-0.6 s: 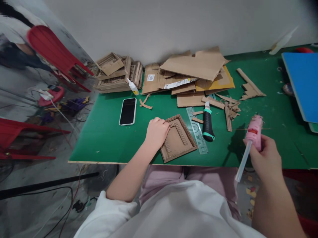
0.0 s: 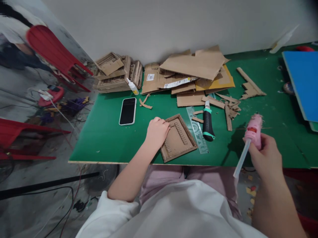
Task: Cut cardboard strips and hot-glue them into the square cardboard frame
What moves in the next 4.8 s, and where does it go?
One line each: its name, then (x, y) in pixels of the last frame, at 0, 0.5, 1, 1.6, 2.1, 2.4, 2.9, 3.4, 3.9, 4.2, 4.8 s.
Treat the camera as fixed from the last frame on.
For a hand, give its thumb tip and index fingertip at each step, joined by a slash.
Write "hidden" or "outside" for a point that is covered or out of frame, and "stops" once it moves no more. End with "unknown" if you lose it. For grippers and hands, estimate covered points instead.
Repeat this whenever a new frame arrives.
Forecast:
pink hot glue gun: (254, 132) (254, 127) (250, 126) (251, 129) stops
left hand: (171, 127)/(169, 128) (155, 123)/(157, 120) (158, 129)/(161, 124) (166, 139)/(166, 129) (166, 140)/(166, 130) (166, 137)/(166, 130) (171, 131)/(171, 127) (169, 129)/(171, 128) (164, 129)/(169, 126) (176, 141)/(175, 130) (171, 139)/(172, 130)
right hand: (245, 140)/(254, 134) (250, 136)/(261, 129) (249, 133)/(262, 127) (172, 129)/(170, 129) (172, 129)/(170, 130) (173, 126)/(171, 125) (176, 128)/(174, 127) (177, 128)/(174, 128) (186, 122)/(178, 119) (182, 132)/(174, 129) (179, 129)/(175, 125)

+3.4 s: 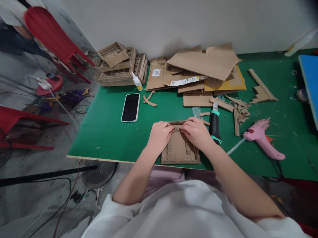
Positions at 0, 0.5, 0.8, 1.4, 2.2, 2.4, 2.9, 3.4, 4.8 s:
short corrugated cardboard strip: (177, 130) (177, 129) (178, 129) (178, 129) (179, 129) (183, 129) (183, 129) (183, 129) (165, 117)
short plain cardboard strip: (206, 122) (206, 122) (206, 122) (206, 122) (206, 122) (206, 122) (206, 122) (206, 122) (179, 154)
left hand: (174, 130)/(175, 128) (169, 130)/(174, 126) (181, 143)/(180, 131) (176, 141)/(178, 131) (173, 138)/(174, 130) (181, 131)/(182, 127) (182, 129)/(181, 129) (182, 129)/(181, 129) (170, 148)/(172, 144)
right hand: (182, 129)/(179, 129) (193, 125)/(185, 121) (187, 133)/(180, 130) (184, 131)/(180, 126) (187, 143)/(185, 133) (187, 144)/(185, 133) (187, 144)/(185, 133) (186, 144)/(184, 133) (183, 155)/(184, 151)

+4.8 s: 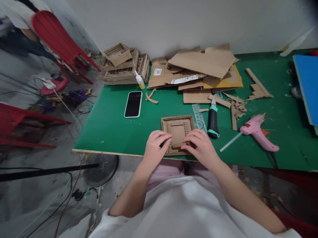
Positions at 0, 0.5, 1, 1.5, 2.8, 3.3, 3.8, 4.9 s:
square cardboard frame: (178, 135) (178, 135) (167, 123) stops
short plain cardboard strip: (179, 145) (183, 137) (178, 119) (197, 106) (196, 111) stops
left hand: (170, 140)/(173, 136) (184, 138)/(182, 133) (180, 118)/(176, 109) (191, 110)/(197, 102) (197, 114)/(197, 110) (196, 115)/(197, 110) (196, 114)/(194, 109) (196, 113)/(193, 109)
right hand: (182, 146)/(184, 143) (189, 143)/(190, 135) (172, 141)/(170, 132) (200, 106)/(196, 106) (199, 111)/(198, 112) (200, 112)/(200, 113) (199, 110)/(197, 111) (198, 111)/(195, 112)

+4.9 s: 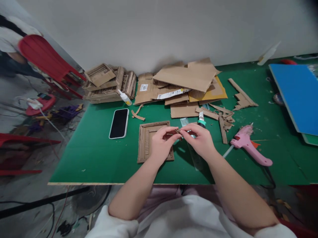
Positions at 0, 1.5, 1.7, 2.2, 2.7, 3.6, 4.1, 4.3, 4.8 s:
left hand: (180, 134)/(178, 129) (180, 136)/(179, 131) (180, 135)/(180, 130) (177, 134)/(180, 130) (176, 130)/(174, 120) stops

